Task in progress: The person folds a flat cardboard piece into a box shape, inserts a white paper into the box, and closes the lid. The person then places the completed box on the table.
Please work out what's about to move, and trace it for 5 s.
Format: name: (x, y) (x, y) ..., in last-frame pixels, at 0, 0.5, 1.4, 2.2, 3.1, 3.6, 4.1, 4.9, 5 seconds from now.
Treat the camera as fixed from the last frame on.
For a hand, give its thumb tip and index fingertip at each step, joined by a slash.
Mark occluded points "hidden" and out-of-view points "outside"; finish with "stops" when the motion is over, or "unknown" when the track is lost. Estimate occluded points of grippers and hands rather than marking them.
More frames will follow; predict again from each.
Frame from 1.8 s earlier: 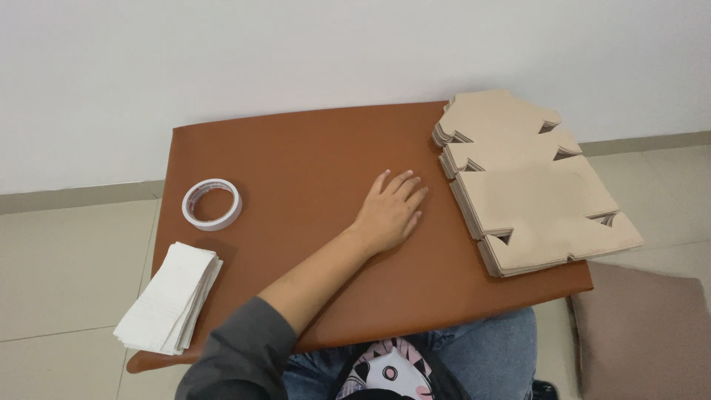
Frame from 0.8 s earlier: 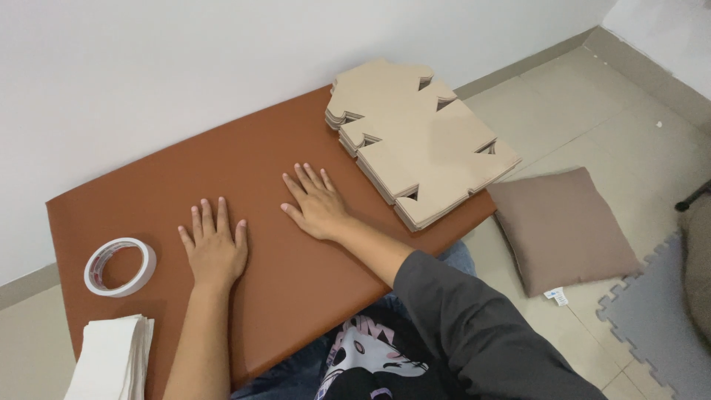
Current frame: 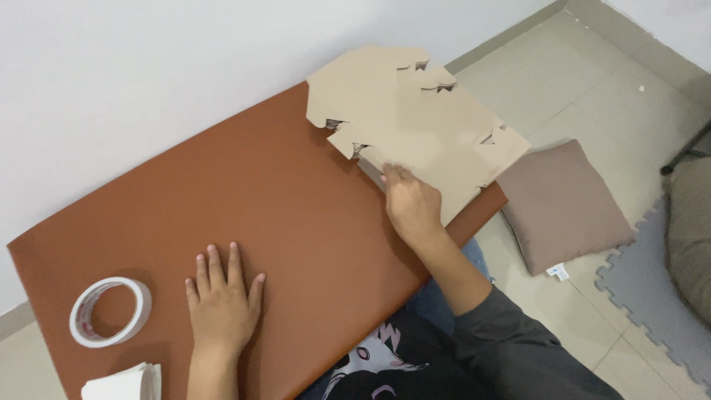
die-cut cardboard box blank with red print: (413, 131) (329, 174) (251, 241) (284, 265) (279, 258) (278, 252) (292, 293) (283, 255) (281, 251)
left hand: (261, 279)/(231, 246) (273, 278)/(250, 229) (271, 340)/(256, 292) (312, 376)/(293, 343) (291, 320)/(284, 284) (314, 330)/(282, 286) (304, 395)/(284, 350) (230, 305)/(224, 296) (230, 300)/(223, 292)
right hand: (386, 179)/(388, 168) (317, 225)/(320, 209) (352, 306)/(326, 267) (378, 322)/(351, 307) (304, 345)/(290, 300) (352, 309)/(337, 264) (384, 324)/(362, 307) (346, 225)/(344, 205) (342, 224)/(340, 203)

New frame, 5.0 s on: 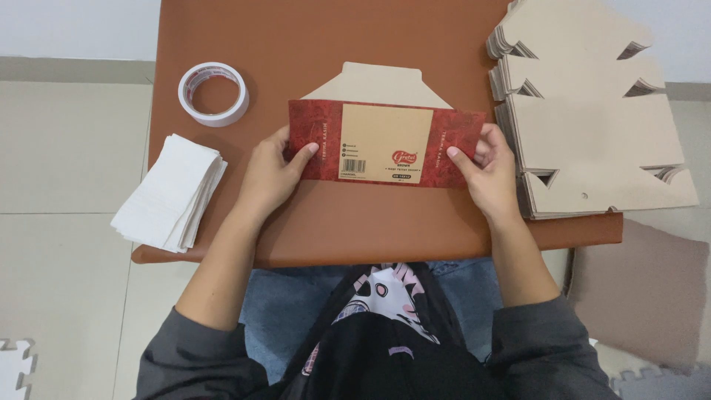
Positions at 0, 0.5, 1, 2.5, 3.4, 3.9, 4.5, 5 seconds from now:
die-cut cardboard box blank with red print: (386, 133) (379, 141) (379, 141) (371, 130) (379, 159) (393, 134) (376, 153) (370, 133)
left hand: (316, 147)/(311, 138) (316, 159)/(298, 143) (317, 157)/(300, 142) (314, 154)/(304, 116) (341, 161)/(317, 106) (311, 134)/(331, 126) (305, 181)/(337, 155) (325, 132)/(298, 106)
right hand: (448, 149)/(460, 129) (432, 169)/(428, 137) (318, 225)/(328, 170) (355, 164)/(365, 123) (412, 166)/(433, 107) (447, 141)/(447, 137) (446, 183)/(409, 158) (416, 133)/(433, 102)

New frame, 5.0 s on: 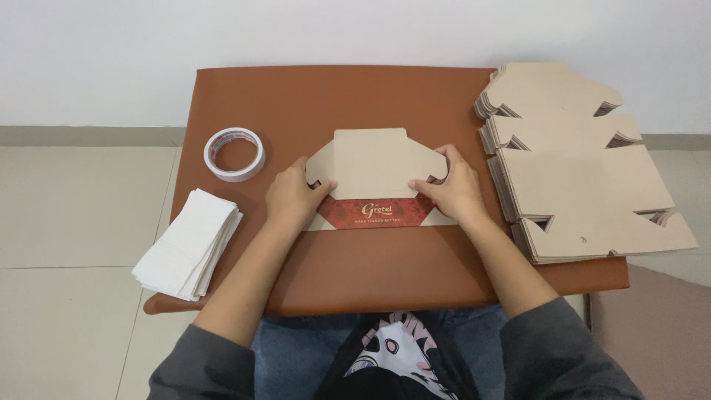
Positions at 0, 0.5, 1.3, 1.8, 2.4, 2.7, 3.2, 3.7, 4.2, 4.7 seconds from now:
left hand: (333, 187)/(309, 164) (323, 189)/(319, 174) (329, 170)/(322, 164) (338, 165)/(344, 130) (341, 165)/(347, 139) (342, 163)/(344, 148) (338, 163)/(342, 148) (338, 164)/(345, 147) (360, 179)/(349, 144) (359, 184)/(365, 138)
right hand: (417, 186)/(431, 159) (377, 221)/(390, 182) (414, 168)/(413, 165) (413, 159)/(406, 133) (413, 158)/(406, 135) (413, 158)/(404, 149) (391, 163)/(378, 147) (360, 176)/(366, 145) (408, 184)/(419, 156) (417, 178)/(424, 144)

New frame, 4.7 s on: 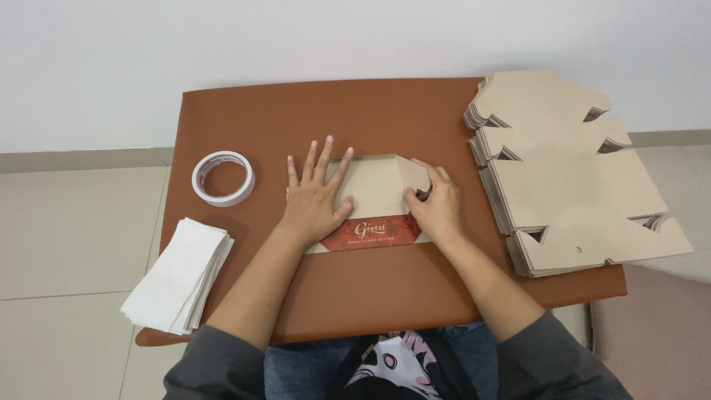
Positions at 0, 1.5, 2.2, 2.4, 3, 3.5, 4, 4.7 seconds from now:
die-cut cardboard box blank with red print: (369, 207) (361, 205) (366, 206) (366, 199) (367, 200) (370, 189) (359, 178) (361, 200)
left hand: (349, 201)/(353, 154) (310, 212)/(289, 193) (333, 204)/(338, 184) (338, 202)/(340, 178) (354, 208)/(345, 173) (327, 174)/(322, 139) (306, 158)/(299, 131) (290, 230)/(298, 192)
right hand: (409, 192)/(414, 158) (385, 238)/(388, 205) (392, 228)/(389, 200) (388, 206)/(387, 180) (404, 231)/(396, 198) (417, 204)/(427, 155) (402, 228)/(398, 221) (450, 251)/(417, 228)

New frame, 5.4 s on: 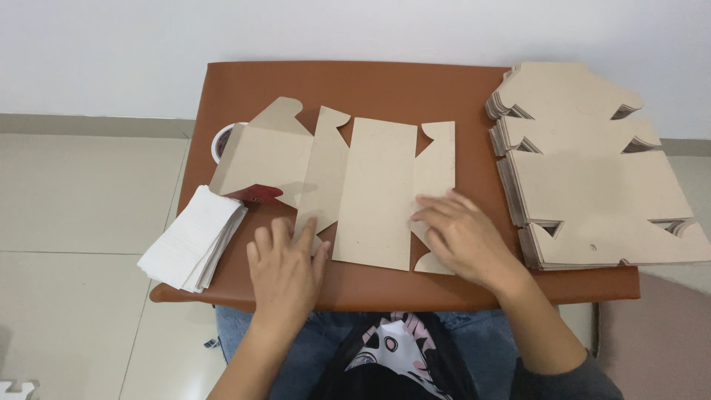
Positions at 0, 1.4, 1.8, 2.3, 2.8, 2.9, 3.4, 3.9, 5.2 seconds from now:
die-cut cardboard box blank with red print: (353, 187) (356, 179) (360, 179) (361, 179) (361, 186) (360, 185) (359, 187) (368, 189) (370, 185)
left hand: (326, 246)/(315, 224) (328, 207)/(347, 209) (336, 211)/(344, 207) (345, 234)/(359, 192) (362, 276)/(370, 244) (364, 275)/(370, 243) (364, 277)/(371, 244) (343, 270)/(344, 227) (318, 223)/(322, 218)
right hand: (426, 232)/(413, 223) (367, 251)/(359, 221) (371, 257)/(364, 224) (446, 261)/(433, 244) (443, 230)/(445, 205) (438, 245)/(432, 222) (407, 267)/(403, 231) (420, 278)/(419, 238) (352, 223)/(337, 219)

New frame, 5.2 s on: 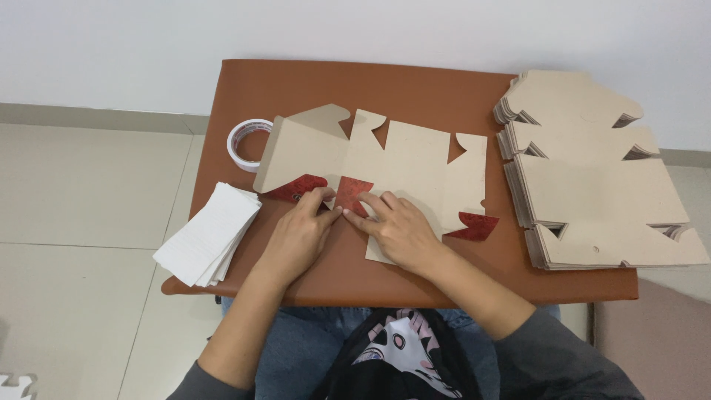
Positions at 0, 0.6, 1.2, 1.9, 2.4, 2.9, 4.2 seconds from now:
die-cut cardboard box blank with red print: (387, 183) (386, 187) (403, 186) (379, 207) (394, 210) (386, 206) (387, 205)
left hand: (335, 219)/(337, 215) (351, 239)/(338, 213) (360, 177)/(341, 157) (370, 178)/(400, 151) (349, 301)/(365, 226) (310, 268)/(310, 245) (358, 300)/(346, 242)
right hand: (367, 220)/(352, 215) (453, 236)/(468, 195) (415, 271)/(407, 268) (436, 295)/(430, 250) (419, 304)/(418, 257) (346, 296)/(344, 253) (401, 286)/(394, 250)

